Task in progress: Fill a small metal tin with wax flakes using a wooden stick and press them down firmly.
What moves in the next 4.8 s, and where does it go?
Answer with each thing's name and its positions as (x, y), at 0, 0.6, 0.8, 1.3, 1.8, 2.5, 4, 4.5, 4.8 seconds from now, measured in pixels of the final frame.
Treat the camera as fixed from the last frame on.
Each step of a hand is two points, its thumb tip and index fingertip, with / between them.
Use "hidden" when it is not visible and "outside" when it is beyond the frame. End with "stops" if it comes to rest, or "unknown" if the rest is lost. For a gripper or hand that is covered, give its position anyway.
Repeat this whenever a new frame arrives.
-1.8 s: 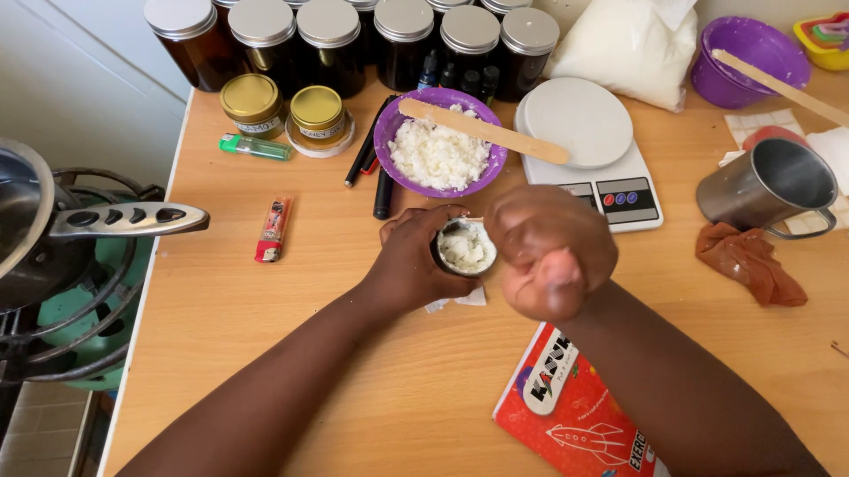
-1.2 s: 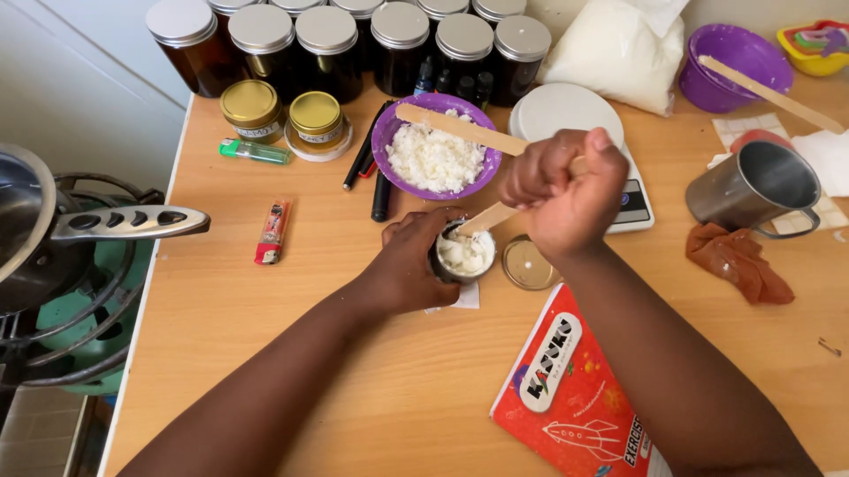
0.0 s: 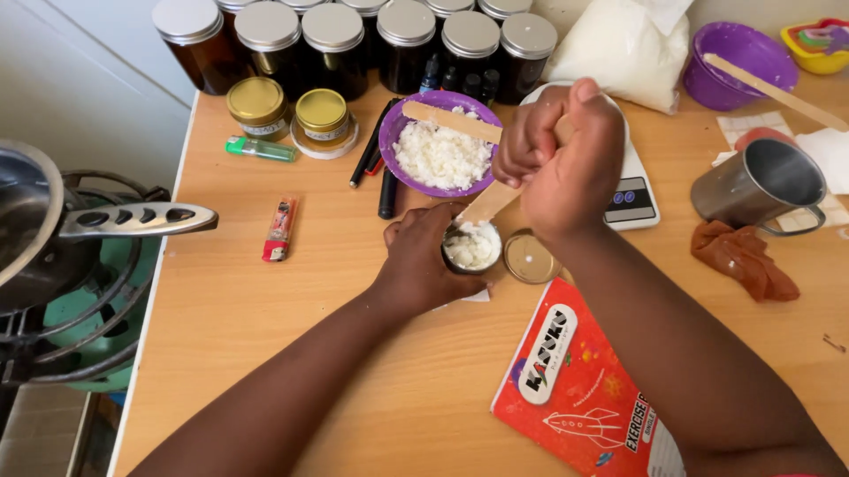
flat wooden stick: (511, 186) (499, 215) (501, 212) (527, 202) (508, 212) (504, 213) (508, 207) (546, 181) (557, 188)
red exercise book: (586, 387) (586, 387) (586, 387) (586, 387) (586, 387) (586, 387) (586, 387) (640, 383) (671, 388)
right hand: (578, 88)/(553, 153) (576, 227)/(551, 258) (581, 235)/(552, 258) (634, 181)/(581, 218) (570, 180)/(534, 222) (570, 241)/(541, 267) (572, 141)/(525, 206) (584, 104)/(556, 138) (598, 121)/(567, 147)

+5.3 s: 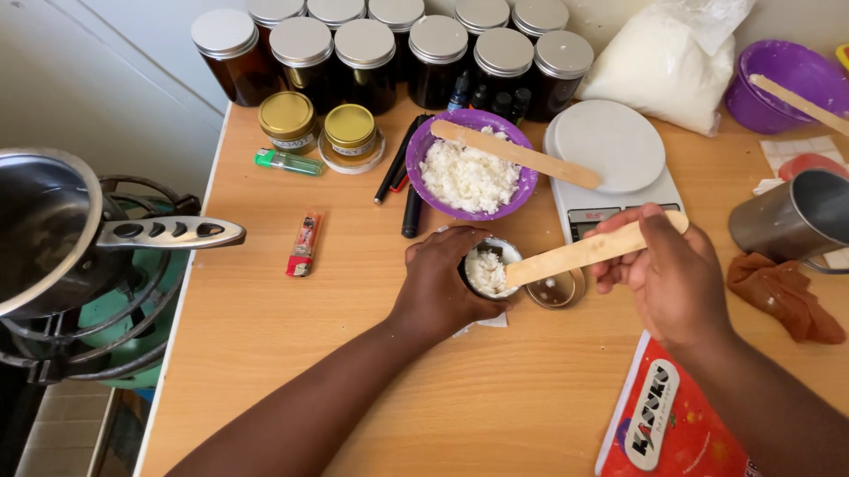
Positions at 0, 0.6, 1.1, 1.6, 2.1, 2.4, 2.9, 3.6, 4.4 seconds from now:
flat wooden stick: (594, 249) (600, 253) (619, 245) (628, 200) (570, 214) (571, 206) (624, 246) (588, 279) (580, 293)
left hand: (518, 304)/(494, 243) (511, 307)/(490, 237) (510, 309)/(493, 244) (508, 307)/(493, 242) (505, 314)/(481, 238) (503, 308)/(489, 244) (510, 300)/(492, 240) (503, 298)/(495, 243) (500, 297)/(484, 240)
right hand: (646, 209)/(605, 231) (666, 218)/(622, 232) (700, 206)/(654, 223) (724, 170)/(673, 180) (604, 250)/(572, 218) (629, 221)/(586, 206) (702, 221)/(663, 246) (628, 279)/(585, 281) (635, 284)/(612, 291)

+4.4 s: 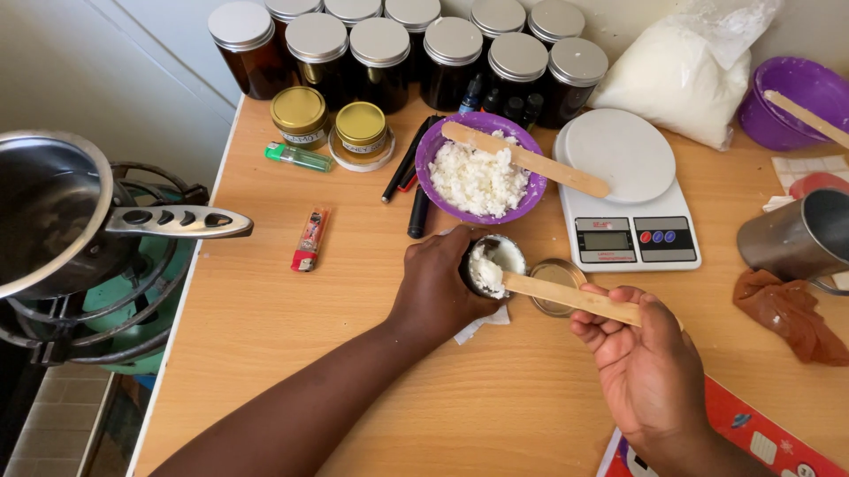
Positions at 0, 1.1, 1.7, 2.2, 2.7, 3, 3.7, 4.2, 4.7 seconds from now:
flat wooden stick: (584, 301) (617, 200) (623, 200) (590, 297) (580, 297) (603, 284) (613, 292) (607, 300) (596, 279)
right hand: (639, 295)/(617, 300) (691, 209)/(658, 197) (708, 233)/(667, 206) (614, 319)/(582, 289) (607, 335)/(568, 303) (649, 266)/(601, 270) (675, 288)/(621, 284) (641, 317)/(591, 297) (644, 254)/(597, 268)

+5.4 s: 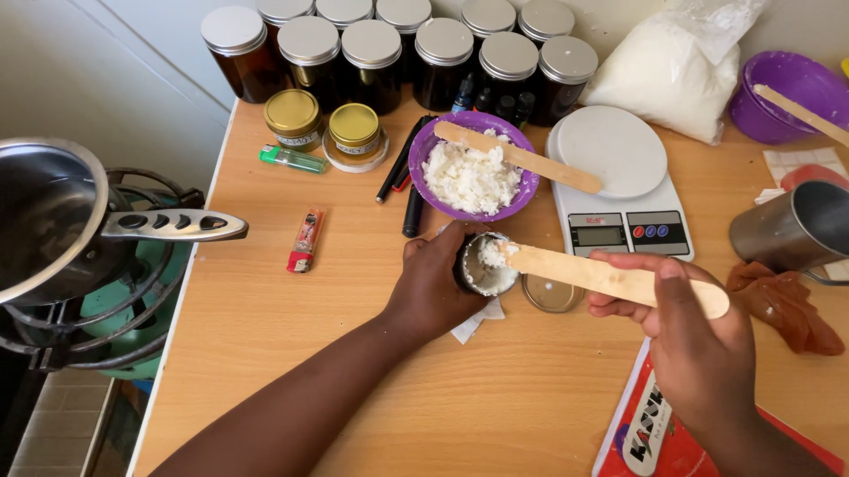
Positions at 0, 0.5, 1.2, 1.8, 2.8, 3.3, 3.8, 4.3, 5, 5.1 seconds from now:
flat wooden stick: (606, 278) (599, 289) (566, 303) (598, 283) (648, 235) (561, 151) (533, 163) (532, 143) (556, 161) (549, 145)
flat wooden stick: (517, 156) (517, 156) (517, 156) (517, 156) (517, 156) (517, 156) (440, 116) (425, 144) (375, 146) (375, 148)
left hand: (494, 284)/(490, 239) (497, 288)/(488, 237) (497, 302)/(490, 242) (498, 307)/(504, 248) (522, 300)/(487, 230) (520, 206)/(454, 107) (470, 126)/(427, 96) (442, 110)/(448, 123) (405, 96)/(405, 132) (403, 98)/(408, 136)
right hand: (666, 266)/(609, 269) (658, 292)/(605, 283) (591, 319)/(551, 295) (627, 266)/(582, 265) (728, 222)/(676, 223) (560, 161)/(559, 135) (539, 200)/(546, 158) (588, 161)/(581, 167) (604, 153)/(661, 195) (608, 148)/(601, 181)

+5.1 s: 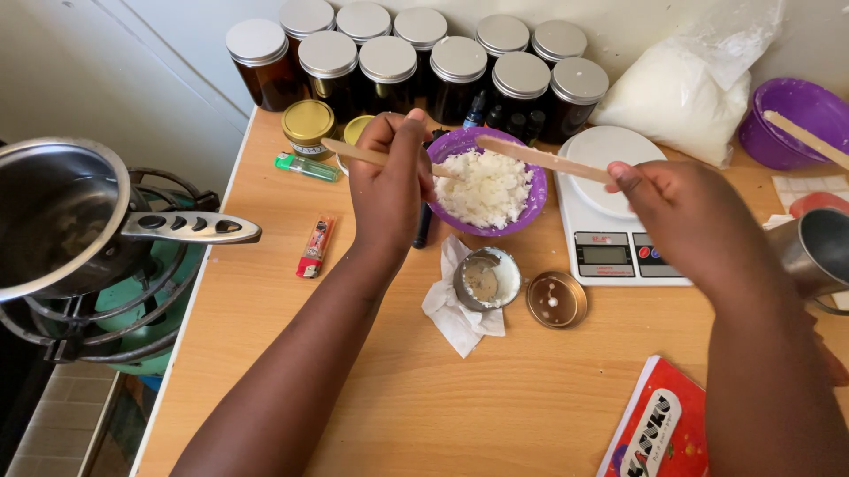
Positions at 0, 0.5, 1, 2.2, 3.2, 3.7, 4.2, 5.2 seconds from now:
flat wooden stick: (557, 163) (516, 180) (528, 198) (491, 188) (525, 178) (528, 186) (539, 207) (524, 177)
flat wooden stick: (387, 159) (417, 174) (420, 179) (422, 182) (444, 170) (417, 170) (368, 158) (374, 159)
red exercise book: (685, 447) (679, 452) (676, 455) (658, 464) (671, 456) stops
left hand: (417, 114)/(420, 150) (437, 133)/(437, 169) (434, 134)/(451, 170) (447, 143)/(442, 177) (452, 112)/(453, 142) (430, 118)/(451, 167) (357, 105)/(388, 160) (365, 103)/(400, 149)
right hand: (615, 169)/(606, 200) (563, 215)/(579, 233) (552, 224)/(558, 225) (529, 241)/(541, 225) (566, 215)/(582, 243) (584, 218)/(581, 233) (601, 213)/(631, 253) (568, 195)/(571, 190)

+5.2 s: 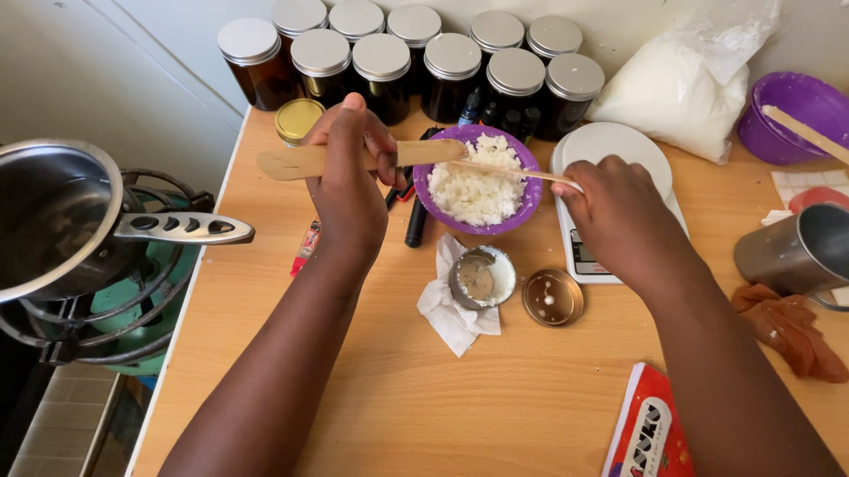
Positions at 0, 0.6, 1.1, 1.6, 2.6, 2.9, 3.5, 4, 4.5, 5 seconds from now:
small round metal tin: (483, 277) (483, 277) (483, 277) (491, 283) (491, 288) stops
flat wooden stick: (365, 156) (518, 192) (637, 197) (589, 215) (581, 237) (572, 250) (578, 240) (573, 249) (561, 255) (554, 259)
red exercise book: (674, 448) (674, 448) (674, 448) (674, 448) outside outside outside stops
left hand: (356, 100)/(392, 146) (514, 221)/(510, 118) (473, 312)/(462, 252) (504, 337)/(477, 249) (504, 339)/(490, 253) (502, 339)/(494, 263) stops
right hand: (564, 191)/(568, 186) (533, 262)/(499, 234) (716, 138)/(681, 121) (685, 140)/(617, 156) (704, 215)/(593, 247) (691, 240)/(585, 260) (703, 222)/(599, 237) (683, 251)/(589, 247) (662, 261)/(576, 255) (645, 268)/(568, 259)

